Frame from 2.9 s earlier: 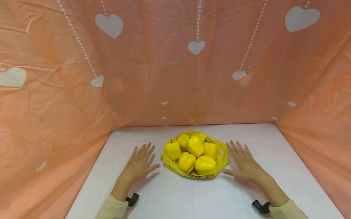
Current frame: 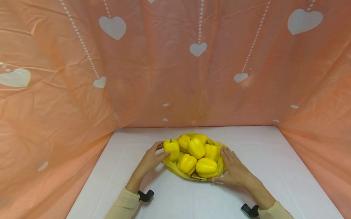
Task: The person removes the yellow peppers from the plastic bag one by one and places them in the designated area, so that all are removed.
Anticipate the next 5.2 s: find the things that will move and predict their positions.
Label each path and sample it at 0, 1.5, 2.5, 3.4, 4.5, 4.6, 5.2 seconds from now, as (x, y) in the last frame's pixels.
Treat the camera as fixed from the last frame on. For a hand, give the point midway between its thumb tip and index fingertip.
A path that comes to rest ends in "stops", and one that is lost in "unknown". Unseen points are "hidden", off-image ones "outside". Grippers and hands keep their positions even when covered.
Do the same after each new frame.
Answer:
yellow bell pepper: (171, 150) (153, 144) (155, 144) stops
left hand: (166, 147) (148, 141) (152, 141) (153, 140) (157, 143) (160, 144) (173, 154)

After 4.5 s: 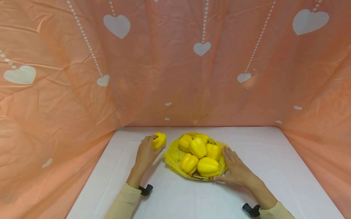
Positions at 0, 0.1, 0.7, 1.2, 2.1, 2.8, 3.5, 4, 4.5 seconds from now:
yellow bell pepper: (190, 164) (190, 164) (190, 164) (190, 164) (190, 164) (189, 164) (187, 162) (185, 160) (182, 157)
left hand: (159, 142) (162, 143) (174, 153) (181, 160) (186, 163) (186, 164) (184, 162) (182, 160) (178, 158)

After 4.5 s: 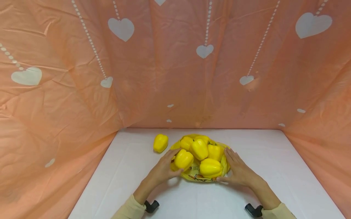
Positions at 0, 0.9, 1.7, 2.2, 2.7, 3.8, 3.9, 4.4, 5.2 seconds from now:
yellow bell pepper: (184, 159) (169, 148) (156, 143) (150, 140) (147, 138) (147, 139) stops
left hand: (180, 160) (165, 149) (153, 143) (146, 140) (142, 138) (143, 139) (143, 139) stops

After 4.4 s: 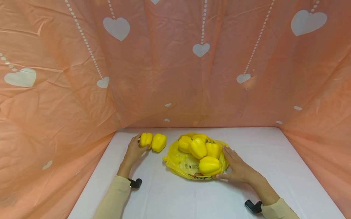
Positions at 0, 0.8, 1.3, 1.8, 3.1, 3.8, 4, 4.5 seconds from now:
left hand: (143, 140) (143, 142) (142, 142) (143, 141) (171, 145) (186, 151) (189, 151) (193, 151)

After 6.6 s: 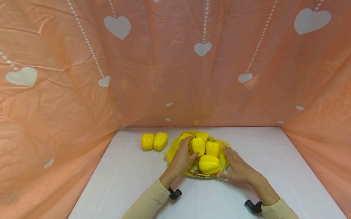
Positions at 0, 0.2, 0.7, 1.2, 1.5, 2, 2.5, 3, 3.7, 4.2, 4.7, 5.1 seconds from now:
yellow bell pepper: (197, 147) (197, 147) (191, 144) (183, 142) (178, 141) (171, 140) (161, 138) (153, 137) (144, 138) (136, 137) (133, 139) (133, 140)
left hand: (193, 145) (193, 145) (187, 143) (179, 142) (174, 141) (166, 140) (156, 139) (148, 138) (138, 138) (131, 138) (128, 139) (128, 140)

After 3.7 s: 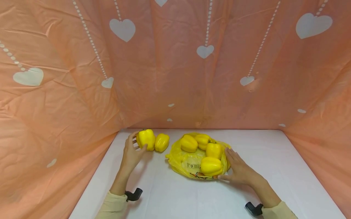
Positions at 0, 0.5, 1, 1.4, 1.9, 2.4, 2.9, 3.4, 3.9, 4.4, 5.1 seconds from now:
yellow bell pepper: (146, 139) (138, 138) (135, 140) (135, 141) stops
left hand: (140, 139) (132, 139) (130, 140) (130, 141) (130, 141) (132, 141) (132, 141) (133, 141) (133, 141) (137, 141) (154, 140)

